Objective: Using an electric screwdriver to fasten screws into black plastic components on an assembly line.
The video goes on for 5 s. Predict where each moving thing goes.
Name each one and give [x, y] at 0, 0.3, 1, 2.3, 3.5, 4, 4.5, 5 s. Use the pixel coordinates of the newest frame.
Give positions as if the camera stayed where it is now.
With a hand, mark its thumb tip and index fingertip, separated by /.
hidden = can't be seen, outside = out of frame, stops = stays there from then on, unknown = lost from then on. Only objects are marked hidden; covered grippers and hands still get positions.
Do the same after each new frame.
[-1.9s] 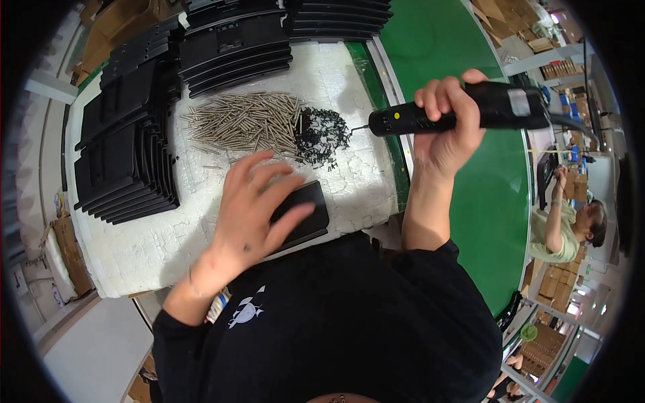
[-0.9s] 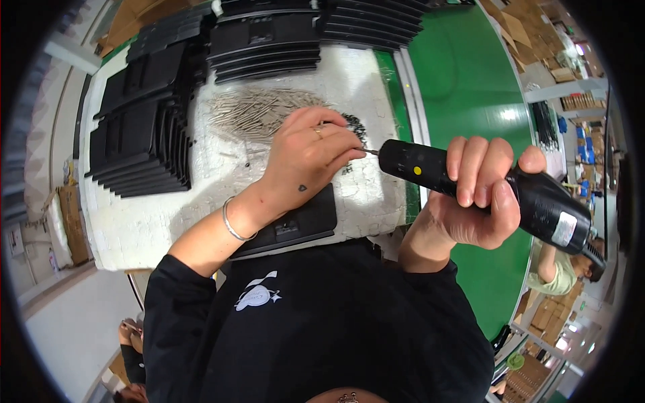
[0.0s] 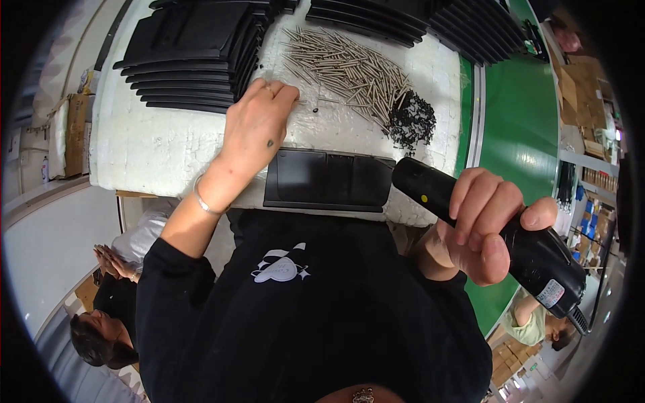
black electric screwdriver: [491, 230] [454, 224] [435, 204] [479, 117] [510, 143] [499, 138] [493, 143] [481, 205]
left hand: [288, 104]/[293, 101] [317, 168]/[319, 158] [322, 170]/[323, 160] [332, 185]/[324, 181] [376, 113]/[378, 102] [355, 107]/[366, 97] [345, 113]/[373, 76] [336, 165]/[359, 114]
right hand: [485, 243]/[539, 217] [428, 239]/[487, 210] [403, 216]/[460, 178] [463, 98]/[491, 66] [510, 133]/[539, 101] [508, 138]/[537, 94] [501, 140]/[534, 94] [462, 229]/[521, 191]

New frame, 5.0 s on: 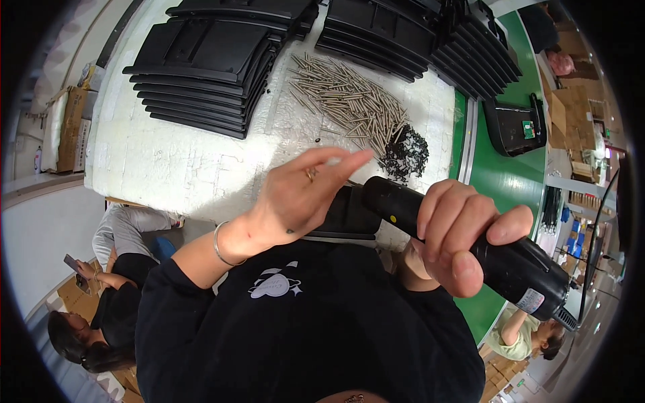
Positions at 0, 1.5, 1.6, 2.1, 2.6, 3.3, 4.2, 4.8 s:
black electric screwdriver: [469, 240] [450, 235] [449, 234] [446, 234] [430, 252] [469, 223] [477, 197] [499, 234]
small metal spring: hidden [343, 186] [342, 186] [344, 185] [330, 190] [311, 198] stops
left hand: [334, 194]/[361, 149] [328, 195]/[333, 187] [328, 195]/[333, 187] [330, 198]/[336, 189] [331, 202]/[338, 192] [335, 227]/[341, 199] [314, 234]/[342, 180] [395, 181]/[403, 171]
right hand: [452, 260]/[504, 228] [437, 246]/[473, 212] [436, 244]/[473, 210] [429, 243]/[470, 210] [390, 250]/[434, 233] [480, 233]/[507, 199] [463, 175]/[486, 159] [512, 236]/[536, 212]

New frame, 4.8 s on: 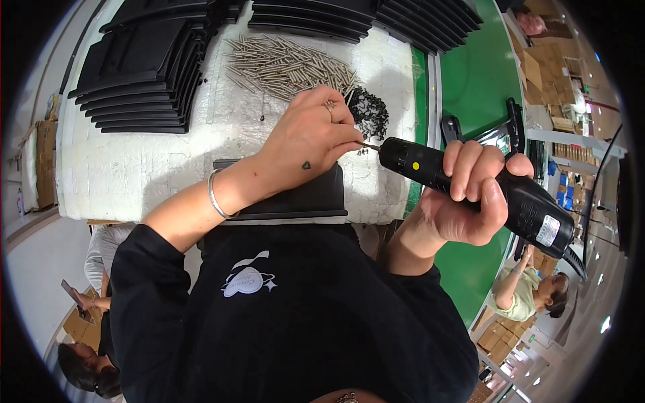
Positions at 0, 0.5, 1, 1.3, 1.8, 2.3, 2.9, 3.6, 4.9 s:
black electric screwdriver: [479, 188] [479, 189] [458, 203] [462, 204] [409, 211] [377, 198] [327, 219] [451, 163] [446, 250]
black plastic panel: [283, 193] [283, 193] [283, 193] [283, 193] [283, 193] [277, 195] [271, 198] [284, 190] [285, 201]
left hand: [353, 147]/[360, 136] [352, 143]/[354, 136] [320, 117]/[317, 105] [297, 100]/[292, 97] [256, 175]/[257, 167] [259, 176]/[261, 168] [262, 180]/[262, 171] [281, 215]/[288, 166] [331, 180]/[344, 163]
right hand: [495, 190]/[521, 157] [496, 203]/[525, 169] [443, 217]/[487, 190] [448, 212]/[494, 182] [377, 233]/[441, 193] [344, 218]/[395, 170] [273, 231]/[302, 199] [439, 154]/[471, 115] [448, 289]/[497, 262]

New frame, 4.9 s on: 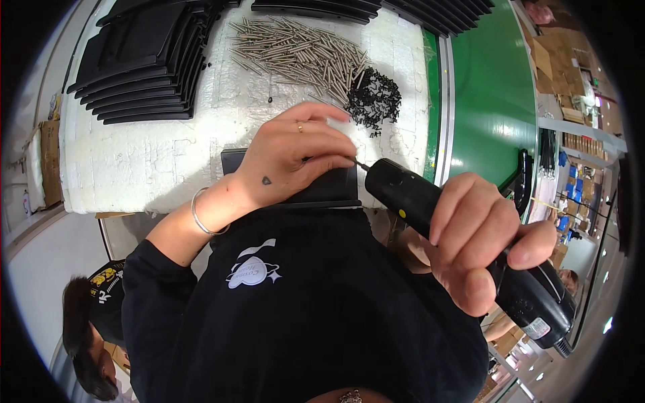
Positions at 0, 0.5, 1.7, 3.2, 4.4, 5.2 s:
black electric screwdriver: [474, 242] [493, 209] [416, 204] [502, 171] [510, 198] [509, 194]
black plastic panel: [300, 186] [300, 186] [295, 185] [52, 199] [83, 161] [83, 161]
small metal spring: hidden hidden hidden [54, 202] [75, 167] [75, 167]
left hand: [347, 164]/[362, 146] [330, 126]/[324, 131] [287, 167]/[290, 156] [60, 217]/[64, 161] [316, 4]/outside outside
right hand: [474, 284]/[526, 258] [494, 221]/[533, 187] [381, 217]/[445, 181] [517, 166]/[525, 140] [507, 191]/[523, 167] [503, 188]/[525, 158]

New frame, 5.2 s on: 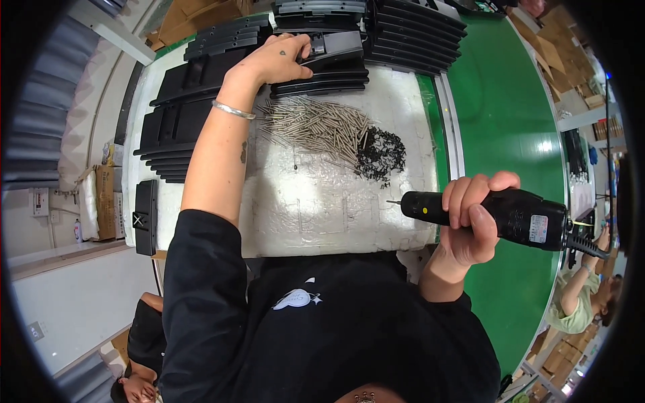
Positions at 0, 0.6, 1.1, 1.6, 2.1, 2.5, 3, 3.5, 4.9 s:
black electric screwdriver: [486, 214] [486, 212] [479, 193] [480, 190] [483, 195] [495, 207] [483, 217] [465, 234] [384, 233]
black plastic panel: [319, 50] [313, 48] [332, 225] [324, 222] [326, 229] [326, 229] [326, 229] [326, 229] [320, 230]
left hand: [307, 76]/[302, 55] [309, 67]/[300, 32] [312, 255]/[323, 204] [321, 247]/[333, 197] [366, 206]/[372, 180] [393, 178]/[394, 168] [390, 191]/[388, 180] [374, 208]/[376, 200] [310, 216]/[309, 208]
right hand: [477, 209]/[498, 173] [482, 208]/[505, 167] [470, 179]/[489, 154] [472, 177]/[490, 150] [481, 186]/[503, 155] [509, 215]/[536, 179] [494, 239]/[520, 203] [465, 253]/[500, 224] [368, 249]/[394, 213]

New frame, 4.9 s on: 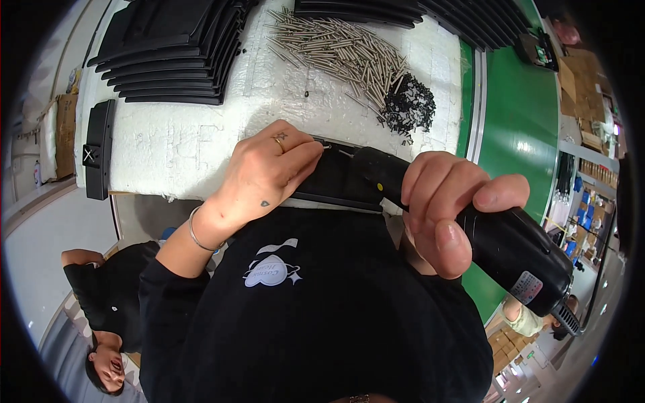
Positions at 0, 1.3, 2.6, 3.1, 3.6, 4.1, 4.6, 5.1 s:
black electric screwdriver: [466, 220] [499, 167] [539, 224] [517, 219] [513, 211] [485, 223] [473, 203] [456, 215]
black plastic panel: [322, 176] [326, 172] [331, 178] [331, 178] [331, 178] [337, 181] stops
left hand: [314, 157]/[317, 147] [326, 179]/[325, 161] [415, 150]/[414, 133] [407, 140]/[409, 127] [293, 83]/[299, 80] [334, 160]/[336, 151] [335, 157]/[338, 149] [341, 164]/[336, 162]
right hand: [431, 231]/[492, 201] [435, 151]/[476, 107] [544, 239]/[575, 216] [523, 231]/[556, 206] [520, 223]/[550, 193] [450, 230]/[507, 203] [451, 215]/[494, 175] [382, 215]/[438, 182]

